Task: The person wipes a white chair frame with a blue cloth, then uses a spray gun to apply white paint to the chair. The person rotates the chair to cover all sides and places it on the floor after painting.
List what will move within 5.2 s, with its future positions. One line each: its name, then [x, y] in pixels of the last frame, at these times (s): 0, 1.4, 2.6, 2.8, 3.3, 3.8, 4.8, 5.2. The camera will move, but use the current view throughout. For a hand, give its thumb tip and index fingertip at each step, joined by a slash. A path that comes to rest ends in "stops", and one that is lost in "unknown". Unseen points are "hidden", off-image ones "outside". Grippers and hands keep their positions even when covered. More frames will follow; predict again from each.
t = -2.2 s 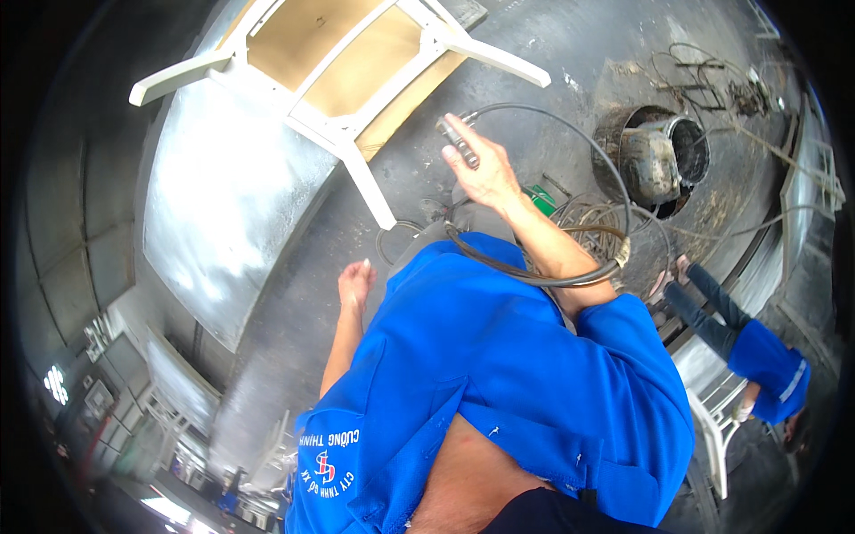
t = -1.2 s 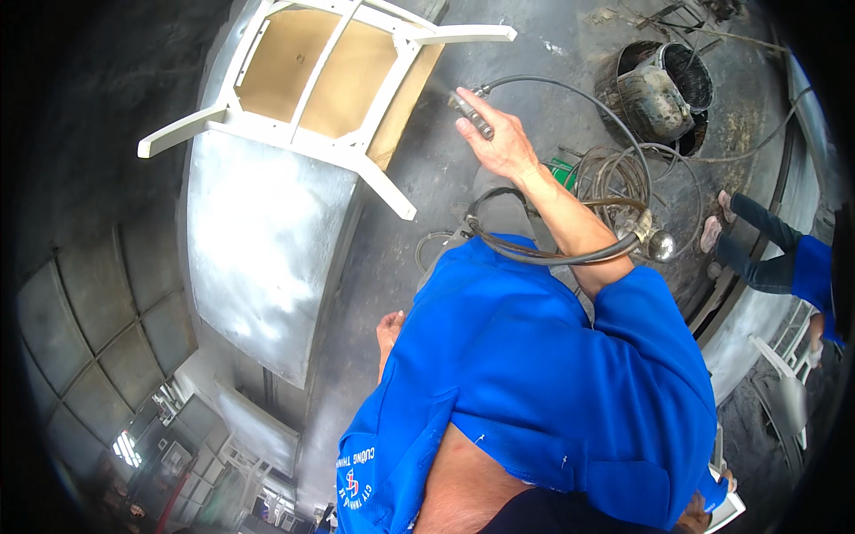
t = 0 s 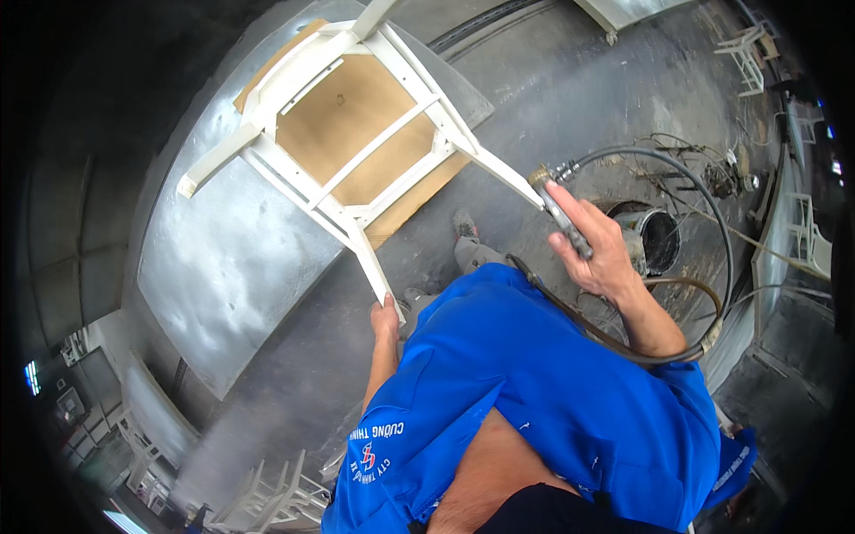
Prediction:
white wooden chair with cane back: [350, 133] [384, 120] [350, 139] [344, 137] [342, 160] [340, 195] [351, 186] [346, 178]
metal spray gun with hose: [558, 207] [587, 159] [507, 147] [454, 178] [434, 142] [415, 180] [444, 269] [485, 246]
left hand: [387, 293]/[387, 302] [390, 306]/[388, 314] [403, 314]/[402, 316] [406, 313]/[404, 314] [409, 308]/[407, 308] [412, 300]/[410, 301] [405, 295]/[406, 300] [405, 295]/[405, 300]
right hand: [549, 237]/[550, 186] [582, 171]/[570, 131] [502, 171]/[484, 121] [457, 206]/[425, 150] [420, 162]/[410, 124] [399, 204]/[388, 157] [435, 281]/[438, 248] [471, 256]/[479, 223]

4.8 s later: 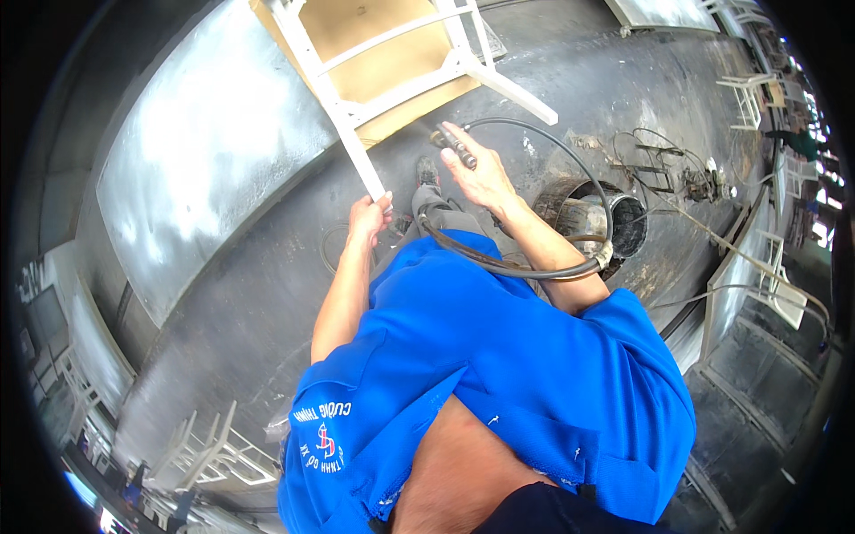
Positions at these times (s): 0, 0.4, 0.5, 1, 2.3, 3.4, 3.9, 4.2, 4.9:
white wooden chair with cane back: [381, 40] [377, 35] [376, 36] [372, 28] [367, 27] [365, 6] [385, 6] [393, 11] [385, 9]
metal spray gun with hose: [454, 144] [502, 129] [484, 141] [491, 94] [598, 35] hidden hidden hidden outside
left hand: [390, 193]/[388, 203] [390, 194]/[387, 203] [390, 194]/[388, 203] [388, 198]/[386, 206] [382, 204]/[378, 221] [408, 220]/[399, 236] [425, 229]/[411, 235] [425, 227]/[413, 236] [422, 222]/[409, 233]
right hand: [444, 152]/[450, 125] [487, 135]/[497, 109] [471, 146]/[479, 115] [476, 108]/[477, 65] [587, 53]/[584, 13] unknown

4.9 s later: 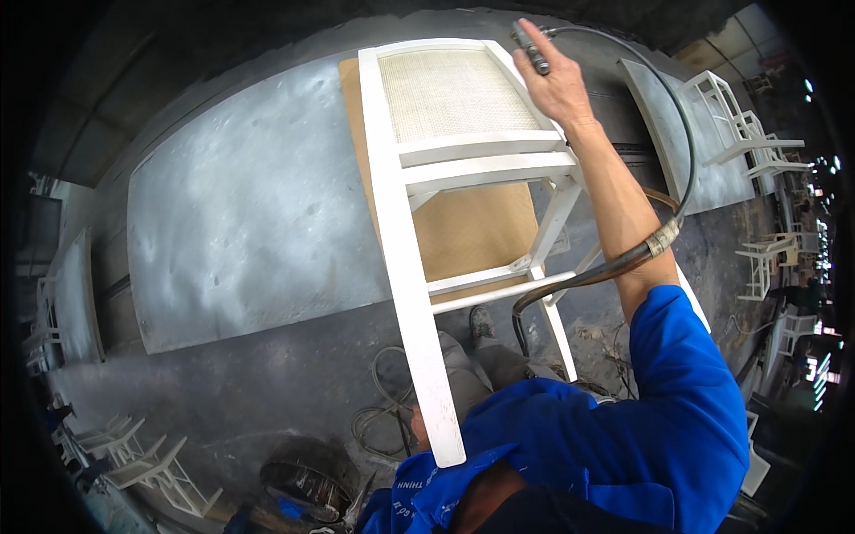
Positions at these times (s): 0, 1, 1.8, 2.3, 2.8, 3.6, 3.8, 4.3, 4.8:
white wooden chair with cane back: [474, 171] [464, 174] [459, 168] [472, 172] [487, 172] [467, 150] [477, 164] [473, 173] [479, 186]
metal spray gun with hose: [530, 48] [461, 80] [420, 71] [700, 24] [780, 331] hidden hidden hidden hidden
left hand: [437, 404]/[422, 406] [436, 405]/[420, 408] [441, 404]/[420, 406] [437, 393]/[425, 395] [434, 391]/[424, 392] [432, 389]/[418, 391] [431, 390]/[416, 390] [430, 396]/[412, 399] [317, 256]/[298, 255]
right hand: [511, 54]/[518, 24] [446, 91]/[450, 65] [411, 83]/[411, 49] [686, 29]/outside [820, 284]/[817, 266] [714, 313]/[698, 286] [707, 310]/[687, 287] [647, 282]/[638, 264] [637, 321]/[633, 283]

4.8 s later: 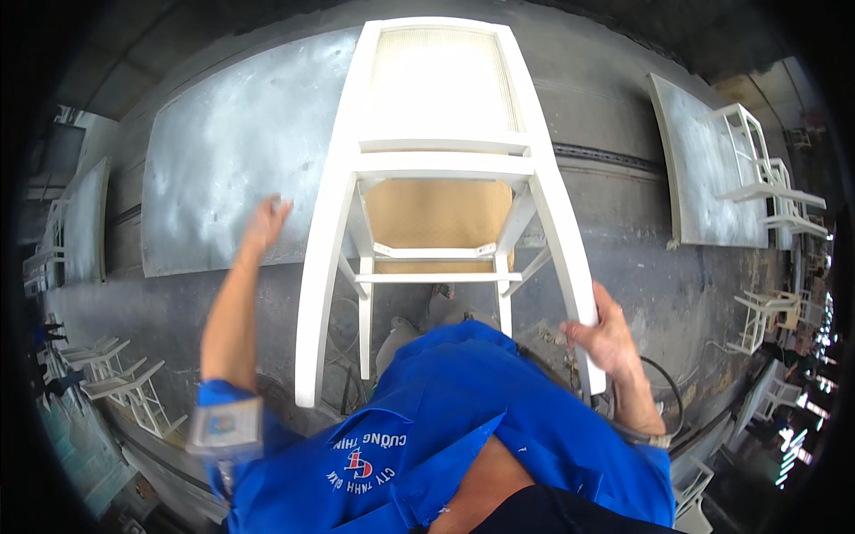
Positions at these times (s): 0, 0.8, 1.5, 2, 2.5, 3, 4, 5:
white wooden chair with cane back: [441, 163] [368, 126] [203, 112] [218, 151] [231, 115] [235, 76] stops
metal spray gun with hose: hidden hidden [383, 228] [383, 211] [478, 289] hidden hidden hidden
brown cardboard sheet: [438, 203] [438, 203] [438, 203] [438, 203] [438, 203] [438, 203] [461, 157] [314, 202]
left hand: [293, 205]/[280, 202] [262, 83]/[252, 89] [108, 135]/[100, 133] [126, 195]/[112, 198] [168, 154]/[159, 153] [265, 192]/[272, 201] [404, 244]/[406, 254] [244, 257]/[249, 238]
right hand: [565, 326]/[573, 286] [540, 321]/[554, 260] [350, 184]/[361, 149] [356, 168]/[382, 138] [492, 210]/[540, 193] [508, 336]/[574, 301] [617, 423]/[659, 391] [550, 339]/[584, 287]

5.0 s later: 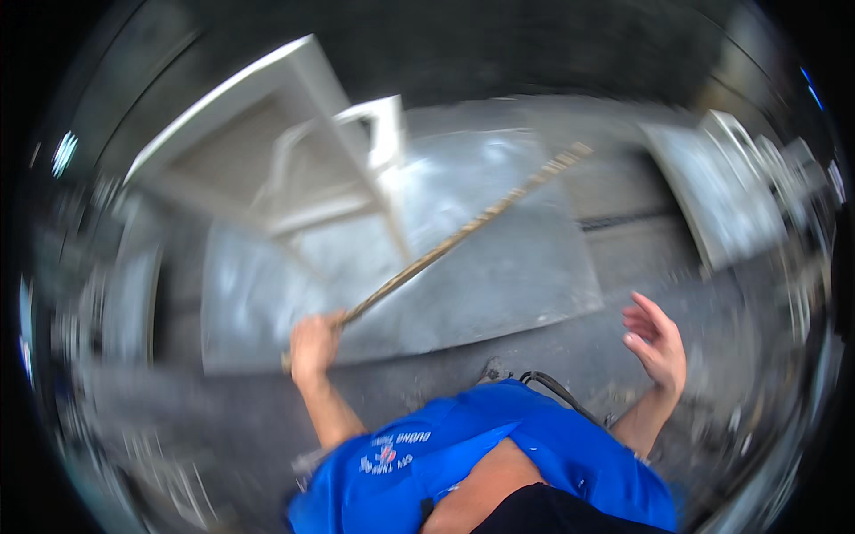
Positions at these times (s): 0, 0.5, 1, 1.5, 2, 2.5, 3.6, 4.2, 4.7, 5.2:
brown cardboard sheet: [448, 244] [175, 486] [155, 497] [138, 400] [144, 386] [126, 426] [121, 390] [123, 357] [106, 343] [117, 346]
left hand: [338, 330]/[343, 314] [207, 512]/[202, 502] outside [211, 491]/[202, 493] [221, 464]/[215, 466] [203, 476]/[200, 478] [170, 426]/[169, 429] [152, 403]/[151, 403] [102, 369]/[95, 378] [194, 376]/[199, 378]
right hand: [623, 341]/[635, 294] [454, 324]/[456, 261] [326, 354]/[321, 302] [295, 321]/[294, 275] [258, 348]/[252, 310] [186, 400]/[185, 372] [151, 349]/[155, 330] [131, 359]/[134, 339] [123, 362]/[128, 341] [125, 362]/[131, 342]

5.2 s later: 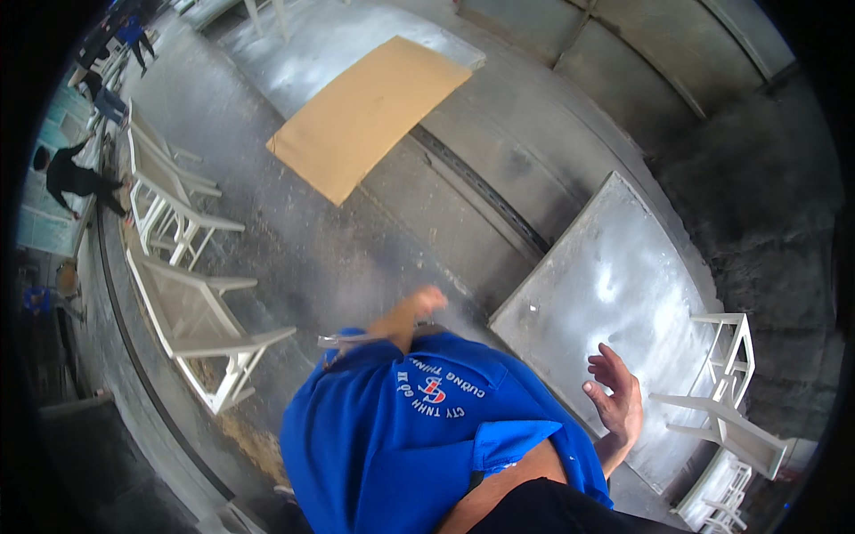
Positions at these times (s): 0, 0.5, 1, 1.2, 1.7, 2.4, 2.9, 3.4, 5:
metal spray gun with hose: hidden hidden [514, 380] [509, 365] hidden hidden [531, 410] hidden hidden
left hand: [443, 300]/[438, 299] [380, 307]/[376, 302] [337, 345]/[337, 344] [362, 360]/[360, 359] [296, 355]/[296, 360] [397, 314]/[393, 307] [427, 351]/[421, 349] [481, 383]/[478, 377] [530, 413]/[532, 405]
right hand: [577, 388]/[600, 346] [546, 368]/[561, 316] [479, 343]/[472, 283] [459, 335]/[443, 274] [497, 346]/[498, 290] [538, 351]/[545, 321] [572, 393]/[590, 383] [517, 455]/[530, 455] [482, 489]/[480, 491]

